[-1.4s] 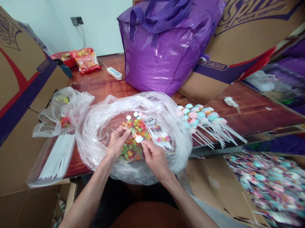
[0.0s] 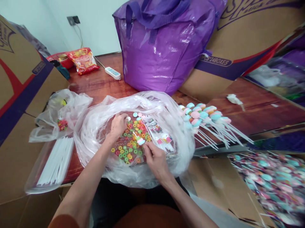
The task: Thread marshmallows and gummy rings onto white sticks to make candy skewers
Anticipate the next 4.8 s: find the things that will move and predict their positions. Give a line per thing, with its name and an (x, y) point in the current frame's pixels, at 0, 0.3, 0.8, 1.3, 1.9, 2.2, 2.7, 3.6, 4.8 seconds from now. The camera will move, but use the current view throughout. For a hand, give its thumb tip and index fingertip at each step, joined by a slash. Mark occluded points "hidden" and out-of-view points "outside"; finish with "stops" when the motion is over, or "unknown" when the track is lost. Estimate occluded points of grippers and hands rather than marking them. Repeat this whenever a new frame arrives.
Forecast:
pale blue marshmallow: (135, 115) (135, 115) (136, 114) (131, 127) (131, 134) (133, 137) (138, 136) (142, 135) (134, 138)
whitish round marshmallow: (128, 118) (125, 118) (138, 119) hidden hidden hidden hidden hidden hidden
left hand: (126, 119)/(128, 118) (125, 119)/(126, 116) (135, 116)/(140, 114) (133, 131)/(133, 125) (131, 137)/(133, 131) (131, 139)/(137, 134) (135, 137)/(140, 131) (135, 129)/(135, 127) (124, 132)/(124, 129)
right hand: (145, 146)/(143, 151) (145, 146)/(143, 150) (145, 146)/(142, 150) (144, 145)/(141, 150) (142, 148)/(140, 154) (141, 148)/(139, 154) (145, 142)/(143, 149) (151, 145)/(148, 150) (146, 147)/(143, 152)

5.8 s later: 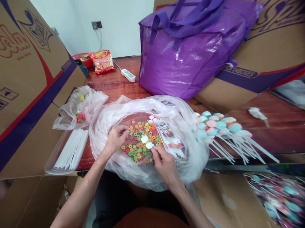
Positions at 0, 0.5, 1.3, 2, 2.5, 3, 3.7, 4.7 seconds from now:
white stick candy skewer: (149, 145) (150, 145) (147, 146) (150, 144) (149, 142) (148, 143) (147, 144) (156, 142)
pale blue marshmallow: (144, 139) (145, 139) (142, 140) (145, 138) (144, 136) (143, 137) (142, 139) (154, 136)
left hand: (130, 132)/(130, 133) (131, 132)/(134, 132) (78, 111)/(77, 109) (138, 126)/(142, 125) (140, 128)/(139, 126) (139, 131)/(139, 129) (141, 136)/(140, 134) (149, 121)/(151, 122)
right hand: (154, 149)/(151, 153) (155, 149)/(150, 152) (153, 150)/(149, 152) (154, 149)/(151, 151) (153, 147)/(151, 151) (152, 147)/(149, 153) (151, 147)/(148, 153) (160, 145)/(157, 154)

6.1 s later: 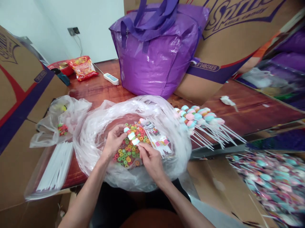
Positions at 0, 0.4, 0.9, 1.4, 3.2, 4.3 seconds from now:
white stick candy skewer: (136, 141) (132, 144) (133, 144) (131, 146) hidden hidden
pale blue marshmallow: (132, 136) (128, 139) (129, 141) (128, 142) hidden hidden
pale blue marshmallow: (126, 130) (123, 133) (125, 136) (126, 137) hidden hidden
large clear bag of gummy rings: (132, 143) (132, 143) (132, 143) (132, 143) (126, 143) (120, 147)
stack of printed candy wrappers: (157, 136) (157, 136) (157, 136) (157, 136) hidden (141, 131)
left hand: (129, 133)/(127, 127) (123, 136)/(125, 129) (124, 139)/(126, 133) (125, 140)/(126, 136) (140, 106)/(143, 100) (121, 128)/(125, 124)
right hand: (140, 147)/(135, 148) (137, 150)/(133, 151) (138, 149)/(135, 152) (136, 151)/(133, 155) unknown

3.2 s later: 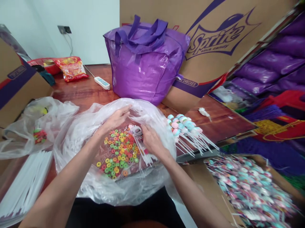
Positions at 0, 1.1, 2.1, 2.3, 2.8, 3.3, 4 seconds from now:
large clear bag of gummy rings: (115, 152) (109, 155) (118, 153) (119, 153) (120, 153) (119, 150) (117, 151)
stack of printed candy wrappers: hidden (130, 138) (133, 141) (131, 140) (134, 144) stops
left hand: (130, 113)/(133, 107) (110, 135)/(114, 130) (93, 187)/(99, 166) (92, 183)/(97, 166) (84, 190)/(88, 172) (60, 181)/(69, 178) (70, 183)/(88, 164)

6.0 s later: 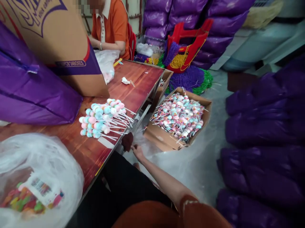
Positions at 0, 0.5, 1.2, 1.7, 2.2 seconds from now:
brown cloth: (127, 141) (129, 139) (138, 146) (141, 146) (146, 142)
right hand: (129, 143)/(130, 143) (134, 133)/(134, 133) (137, 135)/(136, 141) (142, 140)/(142, 136) (148, 141)/(142, 141)

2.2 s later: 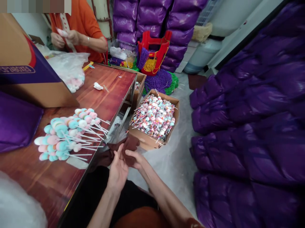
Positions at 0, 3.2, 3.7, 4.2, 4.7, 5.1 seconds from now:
clear tray of gold twist ties: hidden hidden hidden (110, 146) (125, 164) (93, 176)

